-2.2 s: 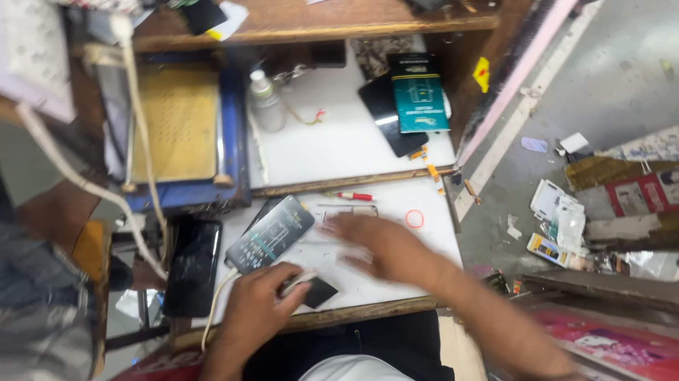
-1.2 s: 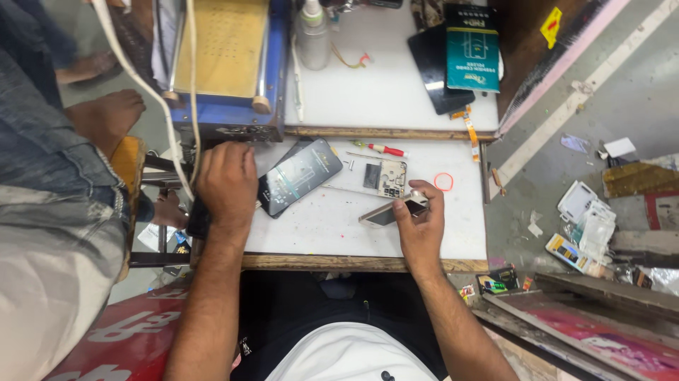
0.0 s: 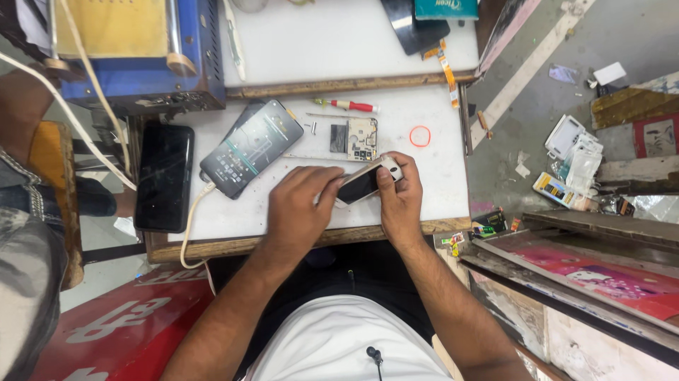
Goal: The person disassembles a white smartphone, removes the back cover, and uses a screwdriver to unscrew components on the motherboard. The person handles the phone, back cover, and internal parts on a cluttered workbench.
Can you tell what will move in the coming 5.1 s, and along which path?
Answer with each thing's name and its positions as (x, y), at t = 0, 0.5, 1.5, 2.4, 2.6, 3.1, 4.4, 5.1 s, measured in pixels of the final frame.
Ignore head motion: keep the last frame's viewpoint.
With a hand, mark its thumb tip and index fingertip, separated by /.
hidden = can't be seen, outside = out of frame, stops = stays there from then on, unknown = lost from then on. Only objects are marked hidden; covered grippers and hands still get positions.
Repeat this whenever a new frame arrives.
white smartphone: (366, 182) (367, 186) (368, 188) (349, 195) (349, 190) (348, 202) (339, 188) (337, 201)
left hand: (339, 181)/(338, 168) (346, 186)/(344, 177) (352, 199)/(348, 191) (337, 208)/(333, 201) (338, 204)/(334, 193) (340, 216)/(337, 209) (329, 194)/(324, 180) (303, 209)/(300, 208)
right hand: (381, 168)/(382, 156) (378, 176)/(378, 164) (358, 202)/(374, 165) (336, 212)/(357, 188) (336, 205)/(357, 186) (338, 213)/(357, 197) (313, 205)/(340, 160) (336, 229)/(324, 176)

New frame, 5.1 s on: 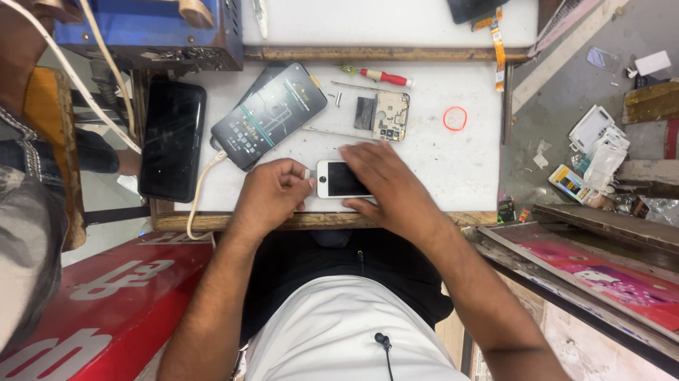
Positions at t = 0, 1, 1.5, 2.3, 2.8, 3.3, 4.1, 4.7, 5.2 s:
white smartphone: (352, 179) (363, 180) (358, 180) (375, 181) (383, 185) (356, 183) stops
left hand: (313, 182)/(310, 181) (345, 170)/(347, 167) (340, 159)/(352, 153) (364, 171)/(365, 166) (364, 180)/(366, 173) (359, 159)/(363, 154) (318, 174)/(321, 170) (306, 180)/(307, 178) (312, 186)/(314, 181)
right hand: (347, 208)/(342, 150) (368, 206)/(384, 153) (368, 206)/(384, 153) (368, 209)/(387, 152) (369, 211)/(386, 155) (368, 208)/(387, 154) (368, 209)/(379, 165) stops

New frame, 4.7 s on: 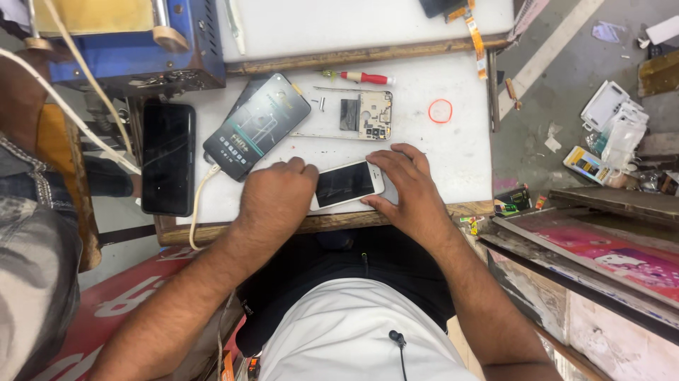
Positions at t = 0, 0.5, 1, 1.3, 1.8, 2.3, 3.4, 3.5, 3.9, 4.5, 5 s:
white smartphone: (345, 184) (347, 185) (342, 187) (344, 186) (348, 186) (341, 189) (334, 176) (336, 176) (335, 174) (347, 182) (363, 191)
left hand: (303, 183)/(303, 182) (309, 189)/(310, 184) (307, 178)/(305, 175) (306, 186)/(309, 180) (314, 193)/(315, 184) (310, 176)/(308, 174) (309, 174)/(304, 164) (311, 174)/(306, 162) (314, 169)/(308, 160) (330, 173)/(327, 163) (356, 193)/(350, 184)
right hand: (365, 205)/(370, 157) (364, 207)/(369, 160) (362, 209)/(365, 165) (361, 208)/(364, 165) (361, 210)/(365, 169) (360, 210)/(364, 166) (325, 191)/(337, 158) (326, 189)/(340, 158) (323, 185)/(337, 158) (336, 197)/(349, 157) (350, 211)/(379, 176)

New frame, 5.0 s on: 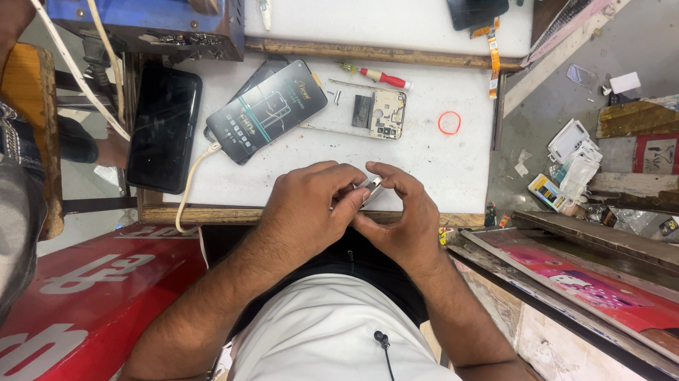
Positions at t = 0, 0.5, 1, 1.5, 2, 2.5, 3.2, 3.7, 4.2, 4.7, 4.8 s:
white smartphone: (369, 192) (385, 198) (398, 200) (402, 193) (413, 199) (412, 204) (389, 189) (359, 193) (341, 185) stops
phone screen panel with metal backing: hidden hidden hidden hidden hidden (423, 215) (419, 204) (426, 206) (425, 203) (405, 202) (400, 201)
left hand: (364, 193)/(358, 183) (247, 111)/(238, 103) (342, 192)/(340, 159) (390, 223)/(413, 169) (404, 228)/(430, 174) (407, 235)/(433, 179) (389, 218)/(404, 163) (368, 220)/(376, 163) (312, 207)/(310, 158) (338, 202)/(333, 180) (347, 208)/(349, 196)
right hand: (350, 210)/(387, 179) (364, 209)/(410, 186) (375, 217)/(419, 189) (387, 215)/(421, 177) (406, 220)/(434, 191) (401, 219)/(426, 202) (406, 224)/(442, 210) (427, 232)/(463, 203) (417, 225)/(454, 185) (395, 225)/(428, 177) (390, 226)/(421, 176)

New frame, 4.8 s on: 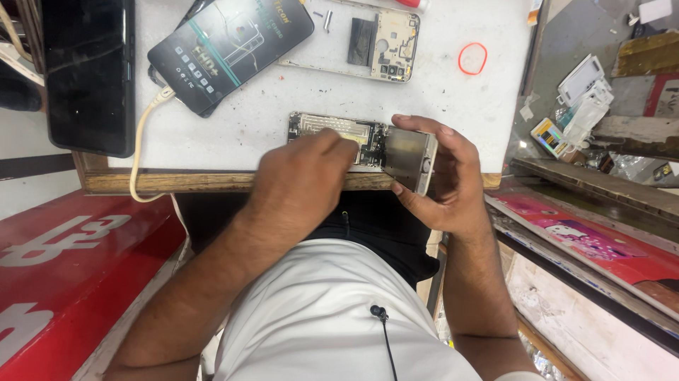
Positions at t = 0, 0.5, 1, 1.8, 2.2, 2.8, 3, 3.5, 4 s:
left hand: (344, 166)/(345, 151) (343, 171)/(338, 173) (365, 176)/(345, 170) (380, 188)/(349, 174) (370, 181)/(348, 171) (347, 167)/(352, 148) (350, 164)/(354, 145) (357, 160)/(358, 145) (357, 166)/(356, 151)
right hand: (394, 186)/(440, 128) (384, 183)/(423, 110) (383, 182)/(412, 102) (390, 184)/(416, 102) (389, 185)/(415, 104) (387, 189)/(407, 128) (384, 190)/(402, 129) (385, 183)/(402, 124) (383, 183)/(403, 122)

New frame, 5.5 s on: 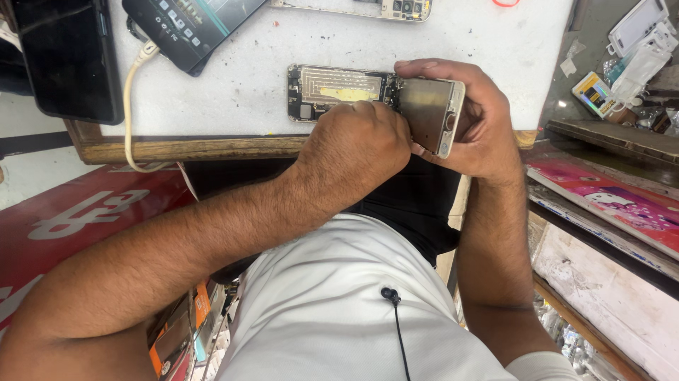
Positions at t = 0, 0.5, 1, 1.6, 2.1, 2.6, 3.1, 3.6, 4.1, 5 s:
phone screen panel with metal backing: (430, 114) (427, 113) (431, 114) (453, 108) (446, 101) (446, 102) (449, 100) (452, 96) (454, 95) (434, 99)
left hand: (378, 132)/(364, 140) (357, 125)/(372, 115) (362, 120)/(370, 111) (367, 115)/(377, 98) (364, 113)/(360, 108) (368, 125)/(359, 122) (368, 126)/(360, 122) (370, 103)/(363, 87) (382, 102)/(372, 105) (369, 119)/(365, 116)
right hand: (408, 149)/(425, 71) (411, 149)/(426, 74) (411, 150)/(428, 74) (420, 141)/(452, 71) (418, 139)/(446, 62) (418, 138)/(446, 62) (420, 139)/(448, 61) (424, 135)/(452, 48) (422, 133)/(454, 49) (414, 138)/(432, 53)

